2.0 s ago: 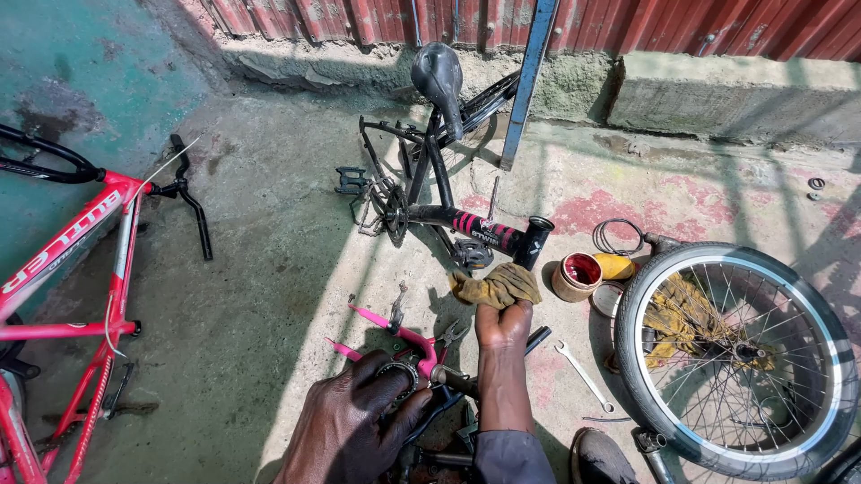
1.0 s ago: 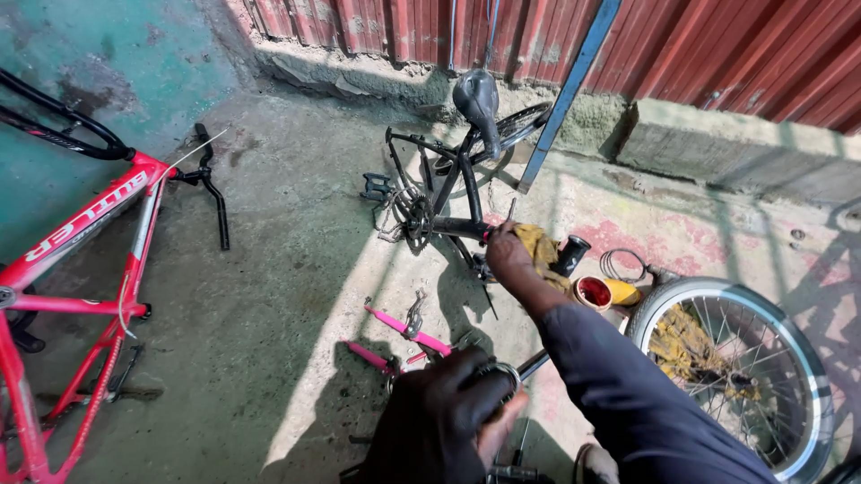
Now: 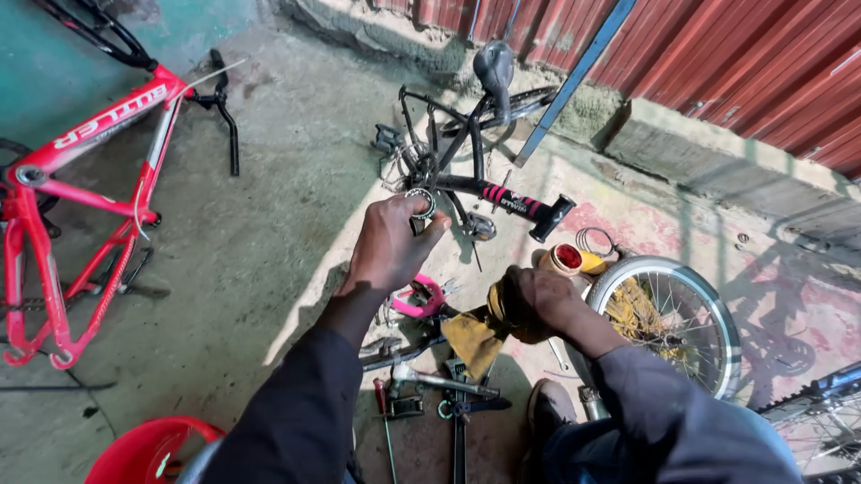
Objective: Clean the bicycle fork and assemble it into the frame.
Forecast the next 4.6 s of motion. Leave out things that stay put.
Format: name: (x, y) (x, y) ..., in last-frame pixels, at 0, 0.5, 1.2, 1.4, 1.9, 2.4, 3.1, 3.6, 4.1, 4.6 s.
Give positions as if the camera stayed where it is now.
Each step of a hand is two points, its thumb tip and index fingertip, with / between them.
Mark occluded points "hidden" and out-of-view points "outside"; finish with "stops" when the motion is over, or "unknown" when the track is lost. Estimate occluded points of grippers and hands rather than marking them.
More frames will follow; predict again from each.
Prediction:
pink bicycle fork: (428, 298) (428, 298) (402, 267) (410, 261) (440, 213) (411, 242) (356, 232) (374, 229) (402, 216) (393, 216)
dirty yellow rag: (484, 329) (433, 396) (435, 311) (441, 278) (512, 226) (535, 257) (531, 209) (440, 299) (481, 285) (501, 259)
bunch of metal headset rings: (420, 206) (398, 223) (352, 219) (346, 227) hidden hidden hidden hidden hidden hidden
left hand: (437, 223)/(435, 225) (422, 225)/(426, 230) (342, 174)/(359, 195) (327, 169)/(355, 179) (412, 218)/(427, 239) (397, 227)/(414, 239) (391, 213)/(392, 243) (406, 234)/(405, 252) (427, 252)/(424, 257) (421, 233)/(413, 235)
right hand: (522, 279)/(528, 294) (449, 385)/(454, 378) (439, 272)/(444, 303) (455, 253)/(468, 277) (512, 213)/(527, 233) (540, 244)/(530, 234) (543, 190)/(551, 206) (429, 295)/(446, 279) (457, 297)/(463, 283) (480, 244)/(485, 244)

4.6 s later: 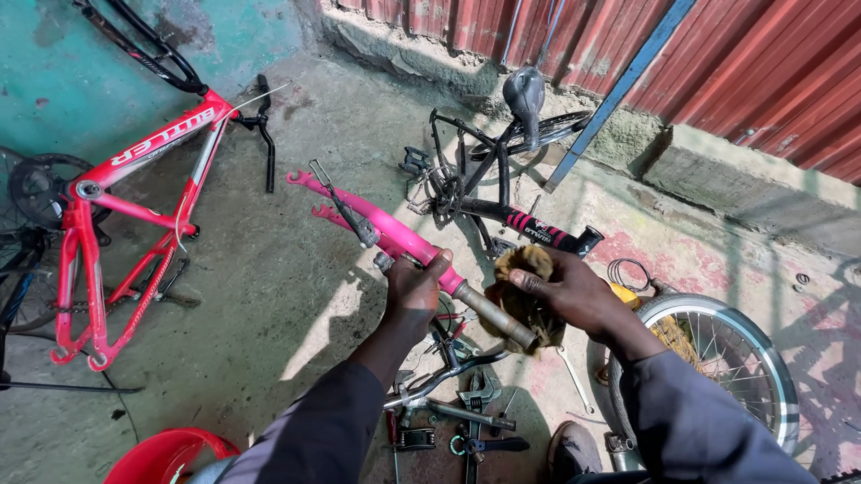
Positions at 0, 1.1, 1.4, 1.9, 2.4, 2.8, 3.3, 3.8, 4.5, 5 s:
pink bicycle fork: (414, 250) (431, 252) (420, 254) (433, 256) (430, 256) (419, 267) (445, 258) (428, 261) (446, 343) (442, 337)
dirty yellow rag: (525, 296) (483, 333) (463, 323) (485, 255) (495, 278) (468, 378) stops
bunch of metal headset rings: hidden hidden hidden hidden hidden hidden hidden (395, 254) (400, 265) (421, 280)
left hand: (446, 262)/(438, 264) (449, 267)/(445, 268) (440, 249)/(439, 250) (454, 249)/(450, 245) (449, 250)/(443, 247) (428, 257)/(427, 254) (398, 273)/(402, 280) (386, 228)/(399, 236) (346, 219)/(415, 217) (393, 239)/(437, 253)
right hand: (504, 278)/(510, 277) (483, 292)/(477, 304) (478, 288)/(473, 277) (466, 268)/(479, 233) (476, 266)/(475, 271) (463, 275)/(473, 241) (451, 230)/(456, 231) (474, 242)/(464, 262) (485, 337)/(468, 362) (423, 308)/(418, 292)

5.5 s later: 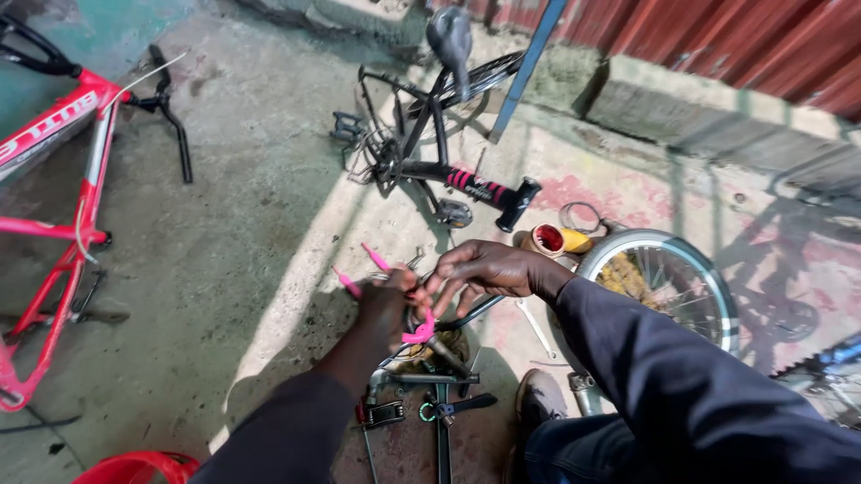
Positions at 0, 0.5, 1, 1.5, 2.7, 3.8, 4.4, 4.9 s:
pink bicycle fork: (420, 331) (420, 331) (420, 331) (420, 331) (393, 311) (406, 319) (420, 356) (413, 318)
tub of red grease: (543, 242) (536, 254) (463, 267) (466, 271) (467, 262) stops
bunch of metal headset rings: hidden hidden hidden hidden (269, 207) (359, 256) (389, 305) (377, 290)
left hand: (410, 272)/(410, 282) (418, 309)/(427, 320) (418, 311)/(422, 315) (401, 310)/(405, 315) (291, 187)/(295, 204) (373, 266)/(363, 274) (420, 340)/(410, 326) (414, 322)/(394, 303)
right hand: (440, 274)/(428, 282) (533, 259)/(572, 227) (457, 297)/(465, 256) (469, 295)/(485, 268) (417, 326)/(426, 307) (446, 290)/(427, 257) (438, 320)/(421, 260) (516, 209)/(519, 186)

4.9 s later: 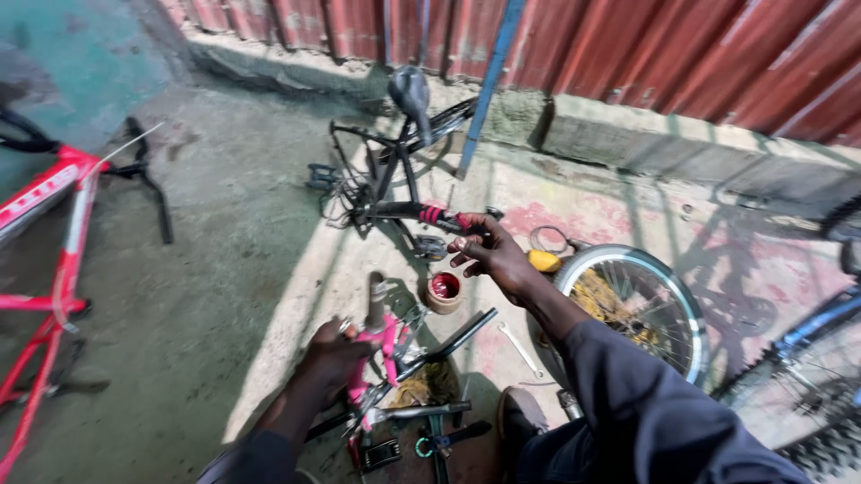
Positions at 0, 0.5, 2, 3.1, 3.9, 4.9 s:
pink bicycle fork: (377, 347) (379, 341) (354, 326) (341, 334) (365, 331) (369, 321)
bunch of metal headset rings: (344, 327) (352, 324) (323, 308) (319, 311) (339, 311) (331, 310)
left hand: (381, 353)/(361, 338) (390, 321)/(369, 325) (379, 301)/(349, 310) (367, 306)/(355, 317) (370, 317)/(361, 318) (373, 331)/(361, 314)
right hand: (457, 241)/(460, 222) (392, 325)/(405, 276) (377, 312)/(393, 286) (384, 301)/(363, 288) (384, 300)/(361, 275) (416, 300)/(400, 287)

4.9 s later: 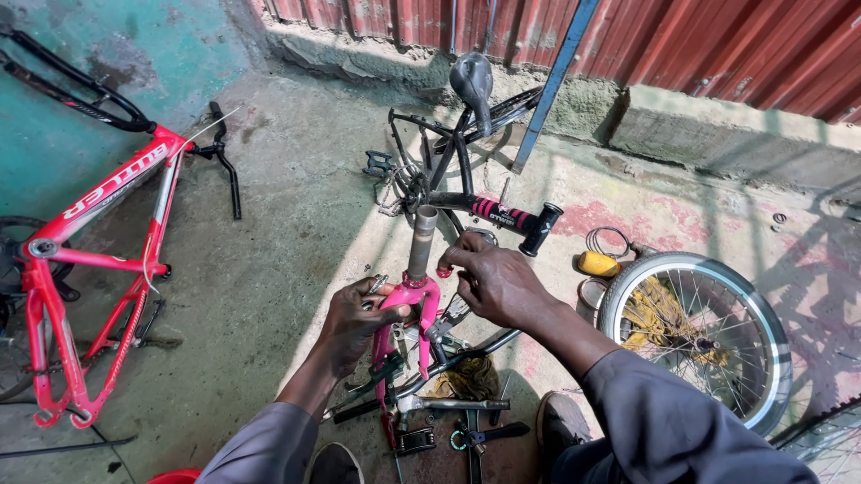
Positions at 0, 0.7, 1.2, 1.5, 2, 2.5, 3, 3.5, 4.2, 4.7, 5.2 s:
pink bicycle fork: (414, 298) (415, 295) (416, 299) (418, 299) (422, 318) (415, 329) (416, 326) (413, 297) (411, 288) stops
bunch of metal headset rings: (378, 285) (378, 283) (380, 286) (384, 288) (393, 298) (399, 303) (401, 302) (385, 280) (382, 280) (398, 284) (383, 280)
left hand: (418, 309)/(407, 292) (413, 306)/(404, 291) (416, 311)/(407, 297) (414, 319)/(406, 300) (418, 330)/(415, 304) (410, 339)/(407, 317) (415, 341)/(414, 315) (394, 307)/(388, 292) (413, 297)/(401, 286) (431, 298)/(415, 282) (428, 291)/(410, 275)
right hand: (461, 283)/(446, 268) (453, 288)/(445, 283) (458, 277)/(449, 273) (457, 284)/(447, 282) (458, 286)/(433, 276) (450, 300)/(423, 300) (440, 295)/(427, 301) (454, 288)/(435, 277) (420, 288)/(412, 265) (425, 290)/(428, 271) (429, 291)/(400, 254)

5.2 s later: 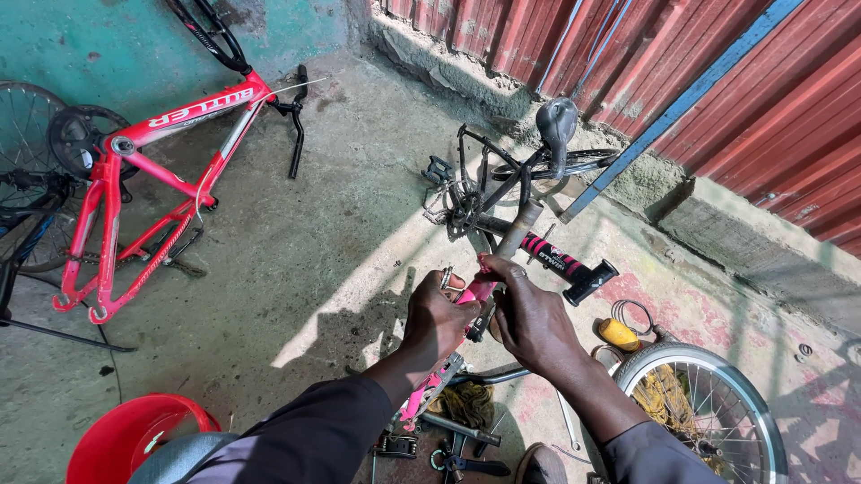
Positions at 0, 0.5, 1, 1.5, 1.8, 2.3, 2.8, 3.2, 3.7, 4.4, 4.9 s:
pink bicycle fork: (471, 297) (476, 299) (475, 311) (500, 363) (497, 366) (499, 366) (495, 343) (491, 341) (488, 332) (482, 323) (480, 321)
bunch of metal headset rings: (447, 280) (450, 283) (458, 275) (505, 312) (506, 320) (508, 318) (487, 301) (482, 298) (478, 289) (471, 278) (469, 278)
caged ball bearing ring: hidden hidden (461, 275) (509, 313) (510, 321) (513, 315) (603, 247) (586, 252) (568, 257) (505, 292) (503, 292)
left hand: (487, 304)/(472, 283) (487, 307)/(476, 292) (491, 318)/(473, 279) (508, 378)/(517, 310) (502, 381)/(510, 318) (504, 378)/(509, 312) (498, 357)/(498, 294) (494, 350)/(491, 290) (497, 339)/(488, 276) (492, 325)/(482, 266) (484, 325)/(474, 270)
right hand: (500, 304)/(486, 261) (492, 308)/(478, 266) (594, 246)/(645, 224) (523, 290)/(517, 277) (515, 312)/(508, 282) (517, 309)/(517, 283) (614, 248)/(642, 230) (592, 255)/(617, 216) (577, 263)/(606, 221) (515, 301)/(538, 248) (510, 302)/(525, 254)

